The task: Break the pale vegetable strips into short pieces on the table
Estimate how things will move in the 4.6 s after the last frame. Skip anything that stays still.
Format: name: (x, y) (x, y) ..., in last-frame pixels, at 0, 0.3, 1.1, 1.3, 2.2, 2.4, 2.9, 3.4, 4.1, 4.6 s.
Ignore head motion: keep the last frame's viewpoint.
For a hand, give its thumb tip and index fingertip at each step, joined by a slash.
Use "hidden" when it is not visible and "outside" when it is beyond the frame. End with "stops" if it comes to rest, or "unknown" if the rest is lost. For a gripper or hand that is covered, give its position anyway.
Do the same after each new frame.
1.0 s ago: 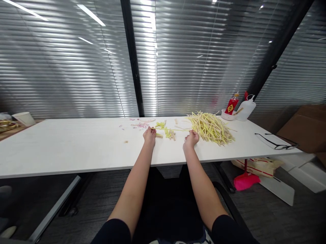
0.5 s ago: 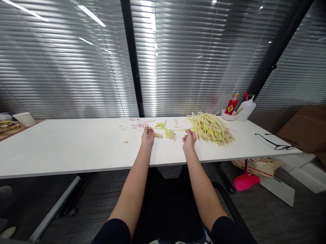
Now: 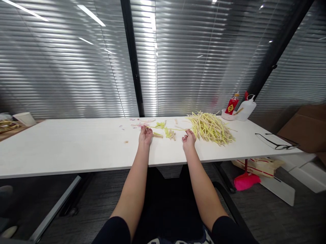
pale yellow vegetable strip: (171, 129) (169, 130) (175, 123) (190, 114) hidden hidden hidden hidden hidden hidden
pale yellow vegetable strip: (158, 135) (158, 135) (158, 135) (158, 135) (160, 136) (160, 136) (160, 136) (161, 134) (165, 133) (166, 133)
left hand: (144, 127)/(143, 127) (143, 127)/(140, 130) (145, 125)/(143, 125) (153, 128)/(150, 125) (160, 137)/(160, 137) (160, 136)/(161, 136) (158, 136)/(161, 136) (159, 135)/(160, 134) (165, 130)/(164, 129) (166, 130)/(165, 129)
right hand: (187, 130)/(189, 130) (185, 131)/(187, 131) (190, 127)/(191, 128) (203, 125)/(203, 127) (185, 129)/(183, 124) (184, 133)/(180, 128) (196, 130)/(194, 131) (196, 143)/(189, 130) (166, 134)/(166, 135) (169, 133)/(168, 132)

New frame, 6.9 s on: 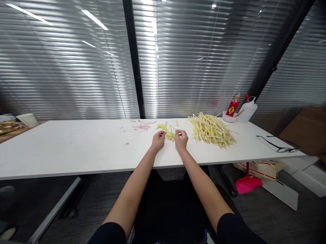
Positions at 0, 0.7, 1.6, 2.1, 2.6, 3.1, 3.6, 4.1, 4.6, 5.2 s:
pale yellow vegetable strip: (171, 130) (170, 135) (185, 136) (190, 138) (194, 120) (211, 126) hidden hidden hidden hidden
pale yellow vegetable strip: hidden hidden hidden hidden hidden hidden hidden (161, 130) (163, 132) (168, 130)
left hand: (167, 133)/(166, 134) (168, 134)/(168, 134) (167, 138)/(167, 136) (167, 140)/(167, 139) (155, 127)/(159, 126) (156, 128)/(159, 127) (154, 132)/(154, 131) (157, 133)/(157, 132) (164, 131)/(164, 132) (163, 132)/(163, 132)
right hand: (177, 131)/(176, 132) (172, 138)/(171, 137) (208, 139)/(207, 142) (214, 138)/(213, 140) (211, 130)/(213, 130) (230, 131)/(228, 130) (181, 132)/(178, 128) (164, 131)/(163, 131) (164, 133)/(163, 133) (175, 129)/(173, 128)

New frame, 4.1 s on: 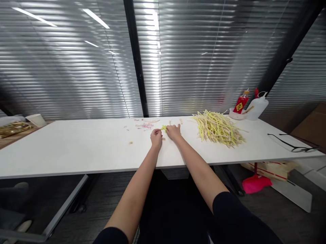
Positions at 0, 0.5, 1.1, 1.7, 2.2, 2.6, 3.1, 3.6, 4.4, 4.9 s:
pale yellow vegetable strip: (165, 129) (167, 131) (172, 129) (171, 128) (167, 125) (170, 132) (168, 134) (166, 129) (161, 128) (163, 132)
left hand: (161, 132)/(161, 131) (168, 131)/(168, 131) (167, 131)/(167, 131) (158, 127)/(158, 129) (154, 127)/(154, 130) (163, 128)/(161, 128) (163, 127)/(161, 127) (154, 127)/(152, 125) (152, 130)/(144, 124) (149, 131)/(139, 127)
right hand: (168, 130)/(167, 130) (168, 133)/(167, 132) (180, 128)/(178, 127) (186, 127)/(184, 126) (177, 130)/(176, 128) (179, 128)/(179, 124) (174, 132)/(172, 133) (174, 132)/(172, 133) (172, 133)/(173, 132) (177, 132)/(177, 135)

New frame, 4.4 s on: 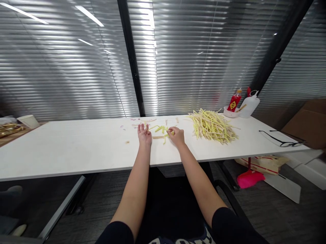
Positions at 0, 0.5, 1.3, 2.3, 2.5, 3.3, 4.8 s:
pale yellow vegetable strip: (157, 127) (159, 130) (188, 107) hidden hidden hidden hidden
pale yellow vegetable strip: hidden hidden hidden (169, 136) (169, 135) (176, 128) (212, 126)
left hand: (148, 129)/(140, 123) (145, 130)/(135, 126) (164, 134)/(164, 132) (164, 136)/(165, 137) (164, 135)/(166, 135) (159, 132)/(162, 130) (159, 135)/(162, 135)
right hand: (168, 131)/(168, 131) (172, 131)/(173, 134) (195, 121)/(194, 121) (172, 135)/(172, 136) (173, 133)/(172, 133) (188, 124)/(189, 124) (218, 131)/(222, 126)

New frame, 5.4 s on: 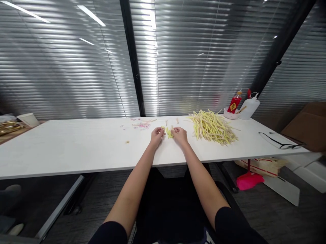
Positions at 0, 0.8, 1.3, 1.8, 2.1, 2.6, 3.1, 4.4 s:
pale yellow vegetable strip: (168, 131) (168, 131) (168, 130) (168, 127) (166, 127) (165, 139) (207, 121) hidden
left hand: (165, 129)/(163, 130) (167, 131)/(167, 131) (164, 128)/(163, 130) (153, 125)/(153, 128) (147, 125)/(148, 128) (150, 125)/(149, 127) (169, 138)/(169, 134) (165, 136)/(165, 133)
right hand: (172, 131)/(173, 130) (169, 133)/(169, 132) (172, 130)/(174, 131) (177, 128)/(177, 129) (177, 127)/(177, 131) (176, 150)/(181, 154) (214, 125)/(211, 128) (174, 138)/(173, 136)

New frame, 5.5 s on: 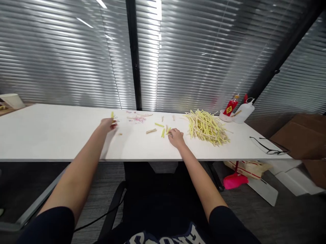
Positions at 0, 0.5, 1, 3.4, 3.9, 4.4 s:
bunch of short yellow vegetable pieces: (113, 117) (87, 118) (40, 130) stops
left hand: (115, 120)/(114, 120) (89, 116)/(89, 118) (114, 115)/(115, 112) unknown

